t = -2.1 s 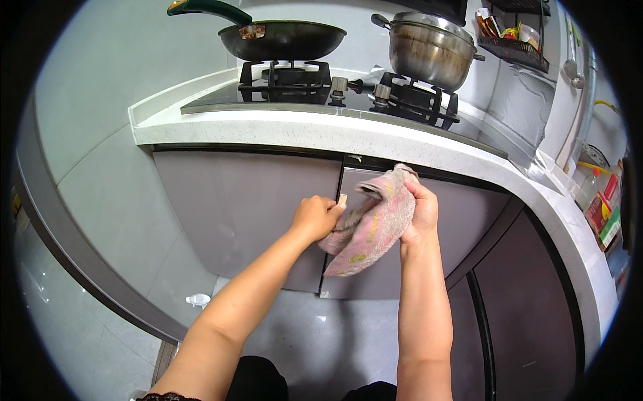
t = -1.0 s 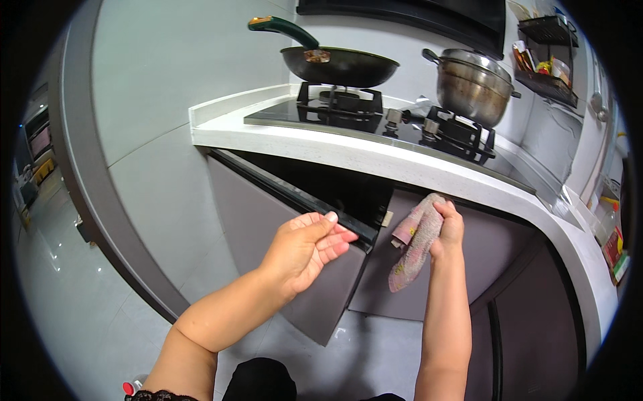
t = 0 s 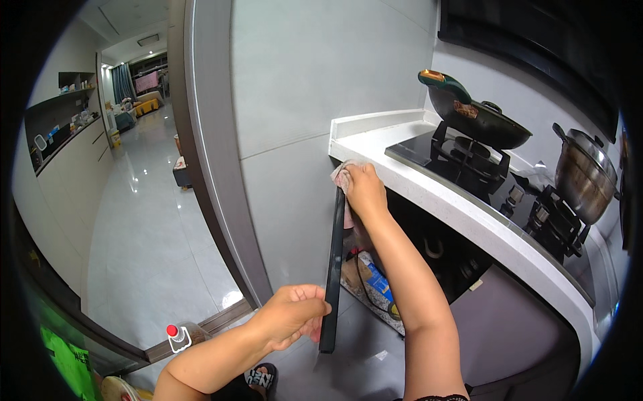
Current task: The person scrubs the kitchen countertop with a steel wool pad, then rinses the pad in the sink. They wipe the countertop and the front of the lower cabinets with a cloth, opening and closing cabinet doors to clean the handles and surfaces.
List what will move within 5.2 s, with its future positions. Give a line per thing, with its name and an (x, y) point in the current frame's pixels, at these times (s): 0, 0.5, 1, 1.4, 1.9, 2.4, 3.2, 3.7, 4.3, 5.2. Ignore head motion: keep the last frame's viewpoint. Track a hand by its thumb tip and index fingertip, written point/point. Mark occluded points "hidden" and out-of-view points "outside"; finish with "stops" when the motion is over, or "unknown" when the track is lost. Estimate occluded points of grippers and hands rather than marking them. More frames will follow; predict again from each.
pink and grey cloth: (344, 185) (350, 197) (347, 163) (329, 210) (332, 246) (341, 182) (329, 326) (334, 358) (331, 364) (417, 336)
mauve cabinet door with black trim: (330, 266) (333, 268) (326, 267) (327, 272) (327, 282) (308, 265) (339, 263) (328, 273) (338, 275) (398, 268)
left hand: (329, 304)/(321, 309) (337, 307)/(329, 313) (346, 310)/(337, 318) (343, 309)/(339, 316) (346, 326)/(341, 323) (323, 324)/(316, 325) (293, 271)/(336, 293) (321, 311)/(319, 283) (340, 314)/(329, 282) (464, 268)/(466, 255)
right hand: (347, 175)/(347, 169) (340, 174)/(340, 173) (341, 164)/(345, 159) (331, 217)/(331, 203) (351, 243)/(342, 229) (334, 169)/(338, 158) (333, 338)/(339, 293) (332, 365)/(337, 347) (321, 361)/(330, 343) (427, 327)/(430, 327)

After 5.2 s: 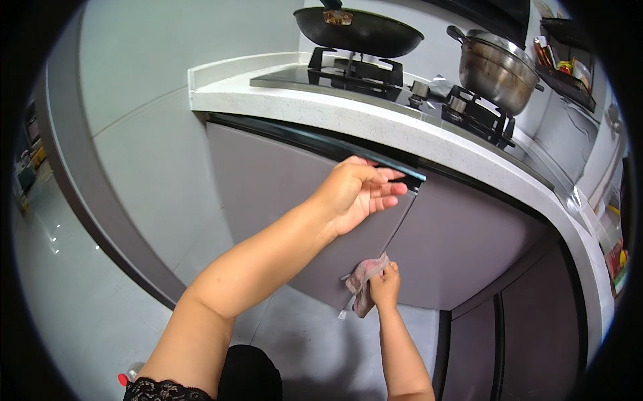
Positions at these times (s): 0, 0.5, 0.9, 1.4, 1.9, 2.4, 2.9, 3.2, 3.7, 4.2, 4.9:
pink and grey cloth: (364, 281) (407, 246) (260, 197) (229, 138) (345, 203) (373, 198) (255, 145) (254, 123) (304, 179) (318, 249) (305, 252)
mauve cabinet door with black trim: (301, 206) (299, 207) (318, 207) (306, 214) (295, 205) (298, 203) (311, 218) (312, 215) (300, 213) (289, 199) (293, 200)
left hand: (383, 174)/(381, 164) (378, 228)/(378, 204) (232, 162)/(236, 154) (246, 145)/(250, 136) (347, 194)/(355, 181) (392, 225)/(405, 204) (235, 136)/(223, 113) (267, 139)/(261, 124) (296, 178)/(288, 165) (330, 261)/(319, 231) (315, 259)/(304, 235)
right hand: (371, 267)/(374, 265) (411, 236)/(420, 218) (397, 223)/(402, 209) (382, 239)/(384, 232) (382, 244)/(381, 240) (399, 239)/(381, 235) (398, 242)/(382, 233) (399, 244)/(386, 232) (400, 248)/(392, 236) (402, 243)/(396, 231) (404, 241)/(398, 228)

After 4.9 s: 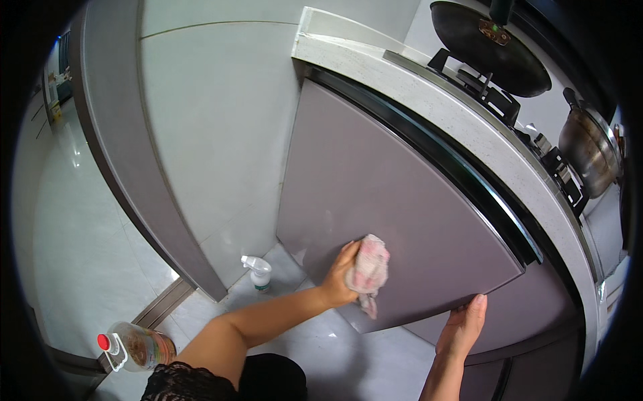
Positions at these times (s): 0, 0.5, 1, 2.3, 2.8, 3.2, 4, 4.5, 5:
pink and grey cloth: (369, 271) (337, 198) (396, 272) (398, 305) (426, 300) (411, 218) (363, 176) (311, 241) (304, 146)
mauve cabinet door with black trim: (382, 211) (398, 220) (394, 209) (397, 219) (398, 213) (393, 219) (394, 217) stops
left hand: (376, 281)/(375, 252) (363, 235)/(372, 210) (383, 295)/(389, 285) (398, 328)/(405, 305) (425, 317)/(444, 308) (423, 229)/(424, 201) (393, 164)/(376, 134) (312, 217)/(301, 210) (328, 133)/(316, 104)
right hand: (484, 297)/(475, 278) (481, 301)/(472, 283) (485, 300)/(471, 295) (479, 298)/(467, 285) (481, 297)/(466, 281) (484, 297)/(468, 282) (489, 302)/(478, 284) stops

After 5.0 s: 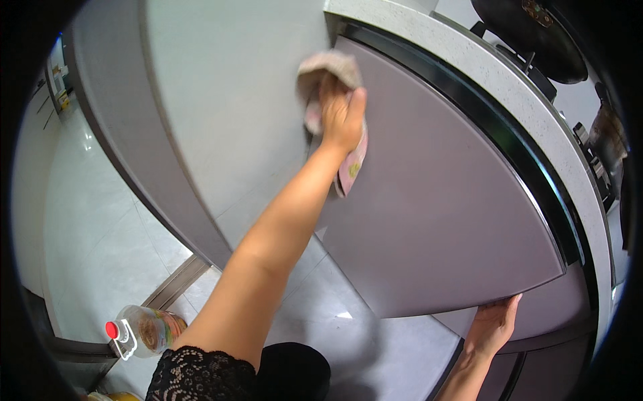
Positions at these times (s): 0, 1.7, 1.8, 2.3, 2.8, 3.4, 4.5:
pink and grey cloth: (334, 110) (448, 212) (432, 217) (373, 260) (390, 283) (458, 243) (409, 270)
mauve cabinet door with black trim: (432, 190) (420, 188) (421, 188) (426, 191) (435, 201) (457, 208) (447, 208)
left hand: (362, 95)/(346, 64) (457, 252)/(452, 217) (441, 253)/(438, 222) (394, 265)/(385, 259) (395, 301)/(408, 298) (439, 265)/(464, 253) (403, 263)/(411, 253)
right hand: (523, 297)/(513, 274) (528, 299)/(521, 273) (528, 299)/(521, 273) (529, 284)/(519, 262) (527, 283)/(509, 261) (523, 275)/(499, 259) (494, 249)/(494, 261)

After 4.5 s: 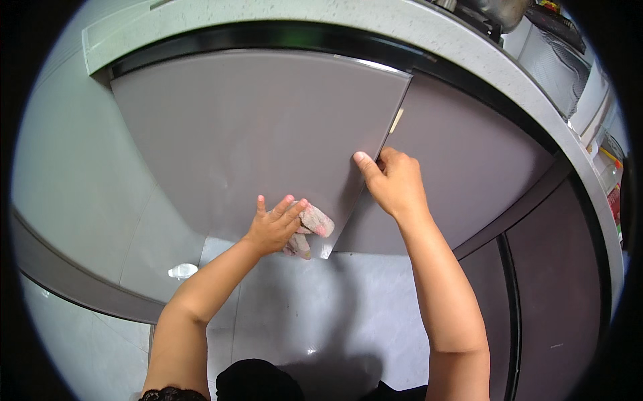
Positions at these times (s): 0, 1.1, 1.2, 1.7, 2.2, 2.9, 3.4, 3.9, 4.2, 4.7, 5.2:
pink and grey cloth: (307, 227) (379, 232) (392, 234) (384, 239) (385, 245) (432, 247) (470, 235) (408, 151) (413, 123) (514, 168) (466, 135)
left hand: (298, 224)/(299, 211) (380, 185)/(385, 183) (399, 197)/(404, 198) (376, 187)/(398, 193) (333, 208)/(347, 209) (395, 220)/(399, 208) (399, 202)/(405, 165) (352, 166)/(377, 109) (354, 164)/(368, 110) (366, 169)/(384, 105) (361, 166)/(380, 102)
right hand: (360, 156)/(376, 168) (408, 230)/(384, 232) (404, 235)/(381, 233) (374, 266)/(379, 238) (432, 246)/(426, 225) (448, 240)/(432, 227) (460, 202)/(451, 195) (375, 143)/(392, 121) (369, 128)/(381, 85) (486, 140)/(497, 149) (461, 128)/(482, 112)

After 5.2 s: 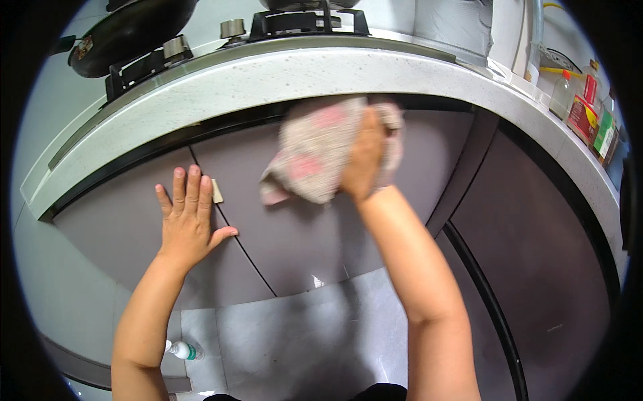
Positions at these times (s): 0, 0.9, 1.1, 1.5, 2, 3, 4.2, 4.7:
pink and grey cloth: (327, 150) (378, 259) (373, 184) (328, 244) (291, 203) (262, 291) stops
right hand: (321, 145)/(336, 114) (341, 247)/(350, 241) (321, 197)/(329, 190) (274, 237)/(286, 227) (228, 217)/(243, 203) (247, 294)/(253, 294) (248, 301)/(251, 289) (242, 295)/(247, 287)

